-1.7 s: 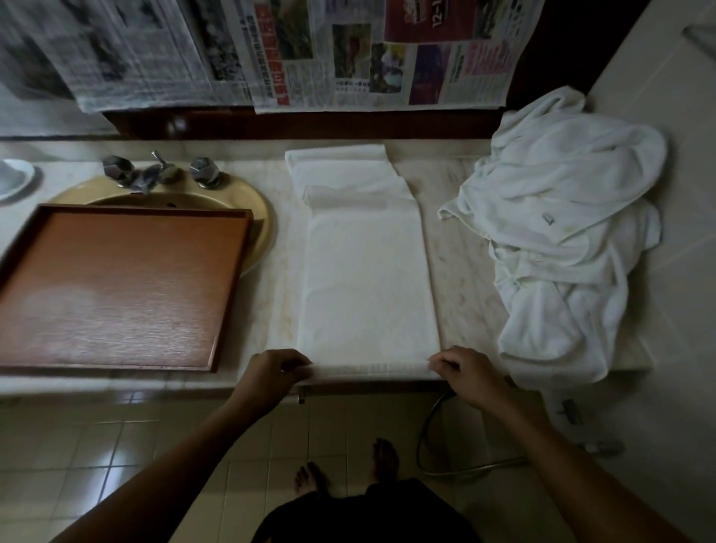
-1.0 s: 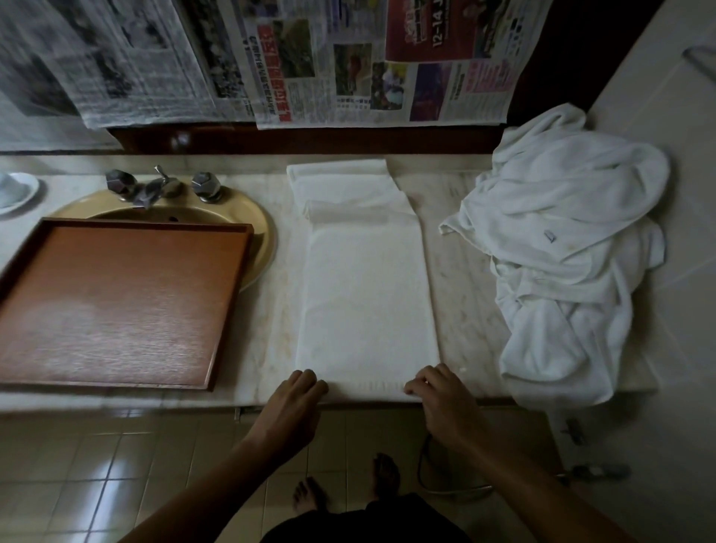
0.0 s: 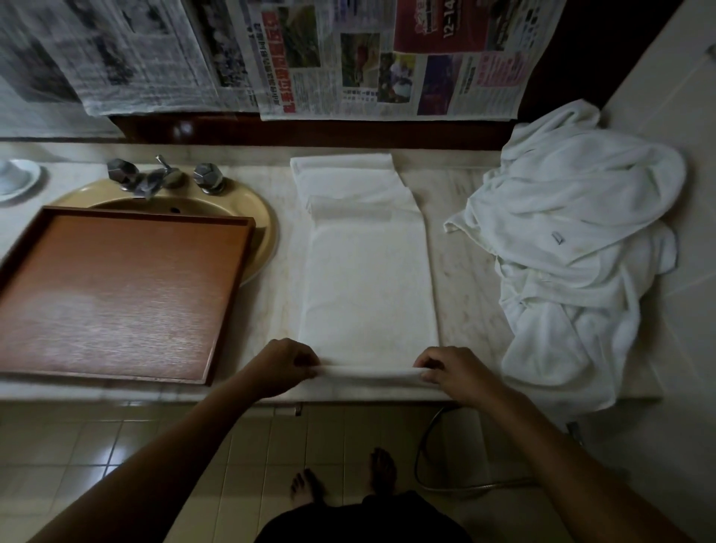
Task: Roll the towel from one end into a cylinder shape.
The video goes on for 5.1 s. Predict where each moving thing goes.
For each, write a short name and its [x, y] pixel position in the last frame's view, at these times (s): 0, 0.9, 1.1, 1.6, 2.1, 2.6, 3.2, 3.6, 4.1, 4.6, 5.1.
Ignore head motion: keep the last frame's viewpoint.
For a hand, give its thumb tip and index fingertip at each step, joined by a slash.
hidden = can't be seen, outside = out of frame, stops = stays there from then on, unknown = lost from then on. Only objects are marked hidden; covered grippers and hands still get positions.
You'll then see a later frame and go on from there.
left hand: [318, 371]/[318, 368] [307, 392]/[328, 368] [307, 379]/[327, 363] [309, 381]/[310, 374] [309, 390]/[327, 377] [312, 388]/[328, 375] [313, 361]/[316, 359] [352, 392]/[360, 352] [309, 385]/[325, 346] [289, 388]/[310, 361] [296, 368]/[302, 358]
right hand: [421, 375]/[416, 368] [422, 396]/[402, 369] [432, 392]/[404, 366] [418, 379]/[409, 372] [422, 400]/[394, 376] [419, 402]/[394, 376] [419, 389]/[394, 364] [408, 382]/[391, 354] [417, 376]/[393, 343] [439, 396]/[407, 358] [415, 394]/[393, 359]

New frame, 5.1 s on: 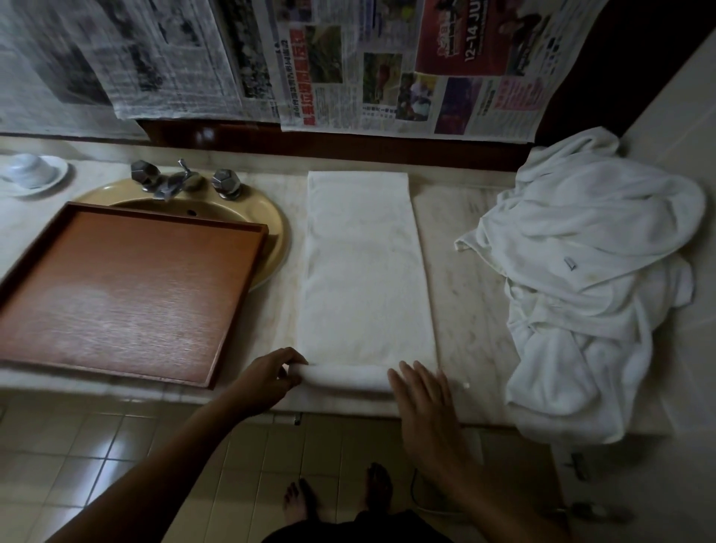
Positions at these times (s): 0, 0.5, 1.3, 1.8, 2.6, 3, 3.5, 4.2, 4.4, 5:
white towel: [365, 293] [366, 288] [367, 307] [366, 304] [366, 302] [365, 313] [366, 310] [367, 305] [366, 314] [367, 314]
left hand: [299, 378]/[305, 368] [306, 378]/[313, 353] [341, 398]/[339, 394] [338, 384]/[322, 377] [321, 393]/[323, 364] [314, 403]/[317, 383] [307, 391]/[303, 392] [351, 396]/[352, 374] [351, 400]/[351, 392] [354, 376]/[349, 368]
right hand: [416, 414]/[396, 375] [412, 387]/[397, 366] [400, 408]/[395, 387] [410, 405]/[394, 379] [411, 402]/[403, 365] [410, 409]/[409, 383] [420, 398]/[397, 378] [382, 393]/[387, 377] [386, 395]/[381, 384] [381, 419]/[370, 385]

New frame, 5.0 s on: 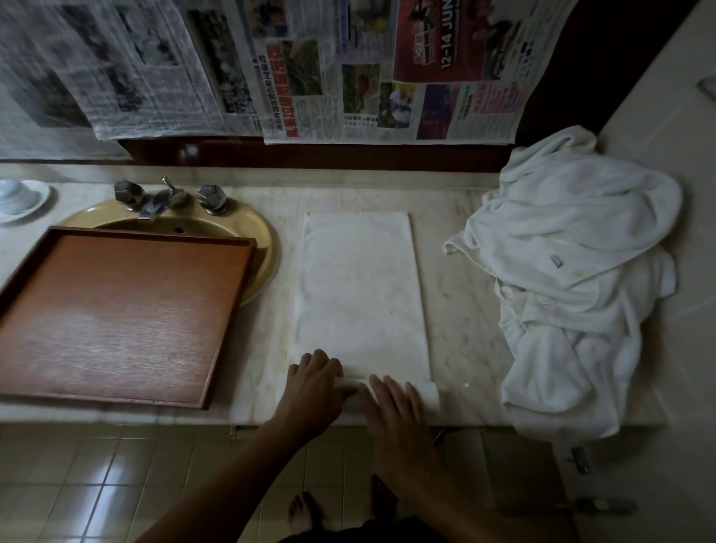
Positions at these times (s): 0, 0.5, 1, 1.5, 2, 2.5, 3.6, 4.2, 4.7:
left hand: [350, 386]/[345, 378] [337, 402]/[333, 366] [304, 422]/[311, 383] [308, 403]/[308, 383] [348, 444]/[363, 390] [326, 411]/[325, 374] [322, 395]/[314, 377] [353, 408]/[354, 371] [364, 391]/[359, 351]
right hand: [379, 428]/[366, 394] [365, 419]/[374, 376] [399, 419]/[396, 381] [410, 408]/[392, 386] [392, 412]/[388, 369] [386, 413]/[388, 383] [375, 430]/[377, 380] [376, 398]/[372, 377] [370, 408]/[382, 368]

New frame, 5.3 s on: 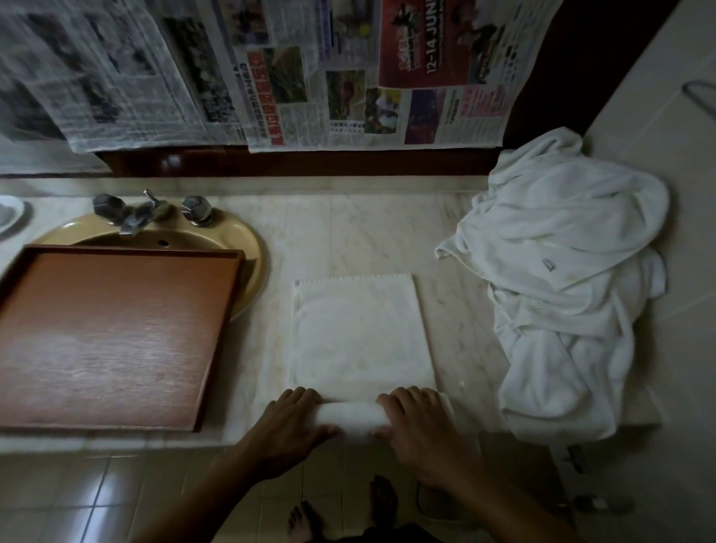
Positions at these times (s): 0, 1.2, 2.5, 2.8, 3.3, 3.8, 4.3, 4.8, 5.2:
white towel: [360, 367] [360, 361] [357, 369] [359, 390] [358, 386] [358, 373] [367, 412] [370, 384] [363, 374]
left hand: [338, 424]/[332, 401] [354, 418]/[339, 382] [347, 416]/[337, 372] [328, 428]/[317, 401] [322, 391]/[310, 387] [340, 415]/[342, 359] [346, 437]/[342, 400] [338, 370]/[320, 366] [314, 363]/[306, 379]
right hand: [374, 429]/[383, 409] [368, 414]/[372, 370] [372, 411]/[368, 364] [378, 431]/[378, 387] [377, 445]/[365, 395] [373, 401]/[364, 352] [376, 439]/[384, 396] [373, 416]/[361, 357] [373, 394]/[360, 352]

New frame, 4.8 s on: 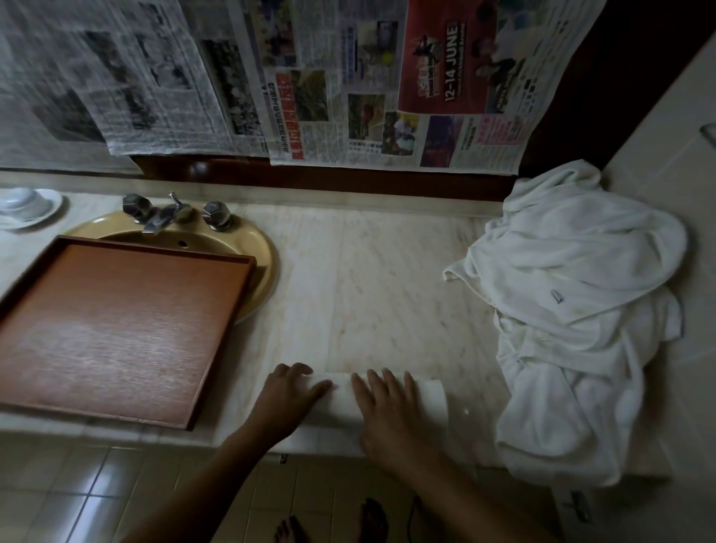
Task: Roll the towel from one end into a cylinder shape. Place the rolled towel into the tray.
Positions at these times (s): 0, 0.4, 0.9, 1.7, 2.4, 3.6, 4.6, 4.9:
white towel: [364, 401] [358, 390] [342, 403] [85, 335] [126, 324] [197, 346] stops
left hand: [333, 383]/[317, 377] [310, 373]/[302, 389] [312, 379]/[303, 369] outside/[18, 304] [44, 327]/[60, 327] [164, 349]/[180, 318] [153, 391]/[165, 344] [151, 372]/[164, 341]
right hand: [364, 434]/[358, 372] [367, 412]/[358, 367] [361, 445]/[353, 378] [109, 363]/[145, 312] [171, 282]/[196, 281] [210, 338]/[228, 339] [197, 277]/[245, 264] [197, 280]/[241, 273]

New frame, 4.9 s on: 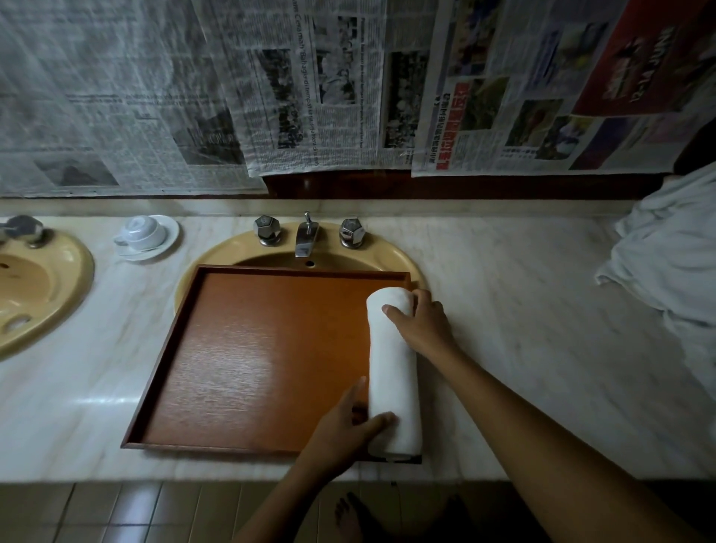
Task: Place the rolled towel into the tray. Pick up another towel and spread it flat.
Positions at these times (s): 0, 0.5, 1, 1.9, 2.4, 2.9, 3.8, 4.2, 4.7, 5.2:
white towel with small label: [671, 255] [671, 255] [671, 255] [671, 255] [671, 255] [688, 262] [583, 351] [545, 463] [518, 454] [514, 479]
left hand: [396, 411]/[373, 374] [402, 293]/[376, 293] [398, 297]/[384, 296] [406, 328]/[402, 304] [580, 305]/[592, 292] [711, 305]/outside outside outside outside outside
right hand: [383, 306]/[412, 293] [364, 389]/[410, 342] [362, 395]/[417, 340] [496, 382]/[500, 365] outside outside outside outside outside outside

